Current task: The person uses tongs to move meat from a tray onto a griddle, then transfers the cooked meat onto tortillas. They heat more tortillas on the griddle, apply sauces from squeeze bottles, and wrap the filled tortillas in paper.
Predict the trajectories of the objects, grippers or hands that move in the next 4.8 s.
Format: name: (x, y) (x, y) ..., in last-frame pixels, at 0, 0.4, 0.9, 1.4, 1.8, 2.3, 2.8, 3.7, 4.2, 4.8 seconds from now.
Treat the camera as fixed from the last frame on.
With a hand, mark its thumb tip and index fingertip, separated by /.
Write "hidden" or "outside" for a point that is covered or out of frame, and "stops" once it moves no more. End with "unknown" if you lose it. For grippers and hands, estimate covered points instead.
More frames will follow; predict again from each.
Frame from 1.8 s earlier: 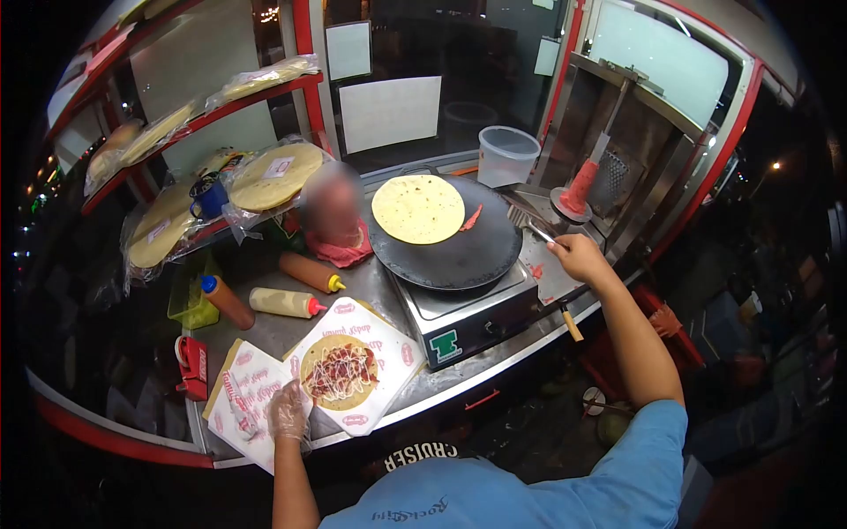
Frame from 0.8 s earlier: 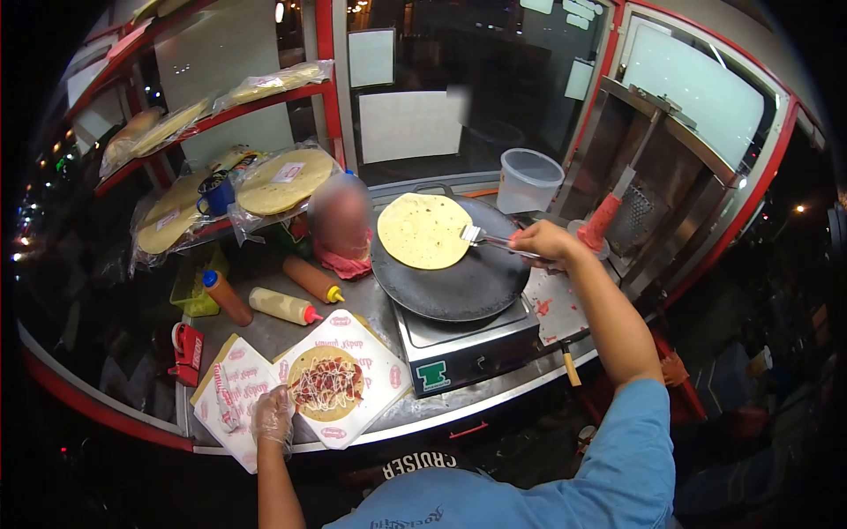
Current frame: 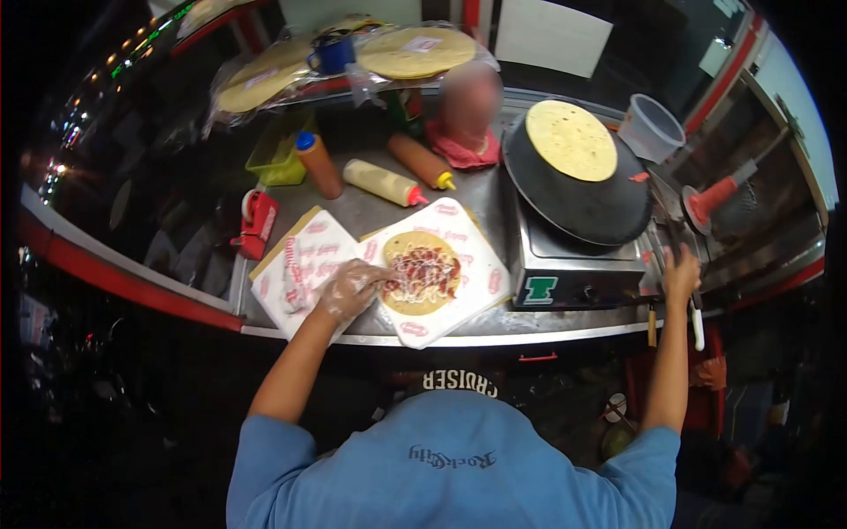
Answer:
metal tongs: (668, 238) (659, 261) stops
tortilla filled with meat and sauce: (420, 272) (421, 264) (417, 271) (429, 258) (432, 265) (433, 298) hidden hidden hidden hidden
printed white wrapping paper sheet: (434, 272) (434, 272) (434, 272) (434, 272) (434, 272) (434, 272) (428, 275) (421, 267) (417, 283) (430, 264)
left hand: (381, 285)/(391, 274) (389, 280)/(389, 271) (405, 280)/(412, 262) (422, 271)/(416, 247) (423, 275)/(417, 253) (413, 308)/(422, 295) (420, 281)/(410, 281) (400, 280)/(383, 265) (398, 308)/(399, 284) (421, 264)/(412, 254)
right hand: (668, 246)/(682, 241) (432, 228)/(436, 205) (424, 252)/(429, 248) (442, 202)/(458, 185) (422, 371)/(414, 355) (425, 329)/(417, 322) (429, 273)/(430, 266) (437, 282)/(432, 273) (427, 303)/(425, 290) (453, 236)/(460, 228)

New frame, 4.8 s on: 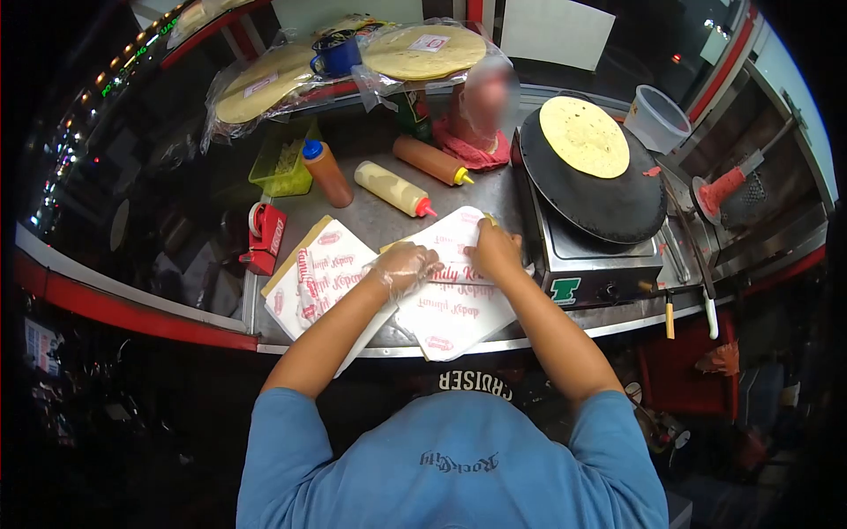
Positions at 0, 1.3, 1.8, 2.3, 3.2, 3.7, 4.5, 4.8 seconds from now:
printed white wrapping paper sheet: (447, 268) (413, 277) (439, 288) (447, 286) (458, 251) (435, 264) (420, 269) (315, 275)
left hand: (442, 271)/(431, 261) (417, 305)/(421, 279) (431, 310)/(425, 289) (462, 303)/(455, 271) (450, 314)/(445, 300) (431, 303)/(431, 299) (364, 293)/(361, 280) (323, 288)/(293, 263)
right hand: (472, 240)/(479, 232) (262, 279)/(265, 283) (446, 277)/(454, 301) (447, 310)/(450, 266) (263, 257)/(266, 248) (268, 291)/(266, 291) (414, 276)/(410, 247) (321, 299)/(313, 272)

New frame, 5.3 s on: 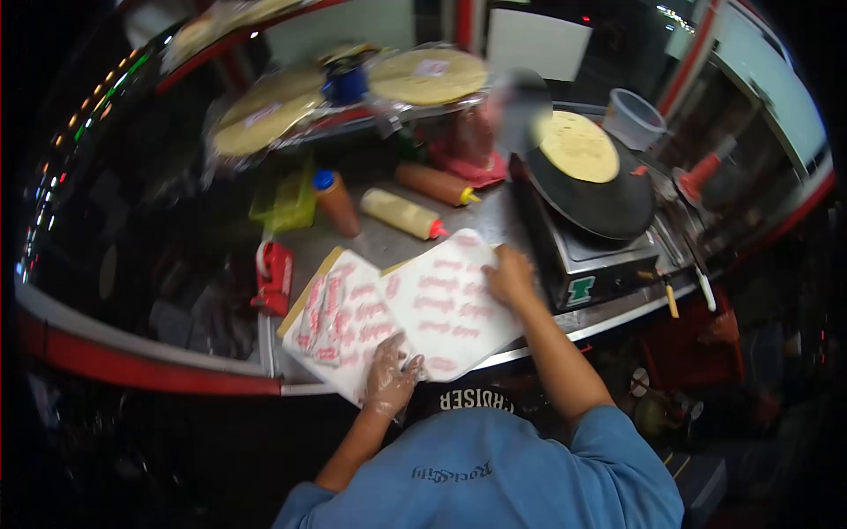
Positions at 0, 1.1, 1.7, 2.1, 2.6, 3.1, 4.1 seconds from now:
metal tongs: (672, 242) (677, 219) (686, 176) (634, 170) (657, 184) (649, 175) (648, 155)
large plain tortilla: (578, 145) (578, 145) (578, 145) (576, 140) (583, 170) (597, 166) (582, 169)
left hand: (416, 357)/(400, 331) (529, 360)/(521, 343) (553, 392)/(537, 380) (500, 405)/(484, 394) (416, 445)/(410, 445) (433, 436)/(431, 436) (485, 445)/(483, 446)
right hand: (486, 265)/(498, 252) (678, 234)/(681, 234) (683, 189)/(688, 175) (628, 172)/(618, 158) (663, 189)/(663, 202) (655, 191)/(656, 181) (642, 160)/(638, 155)

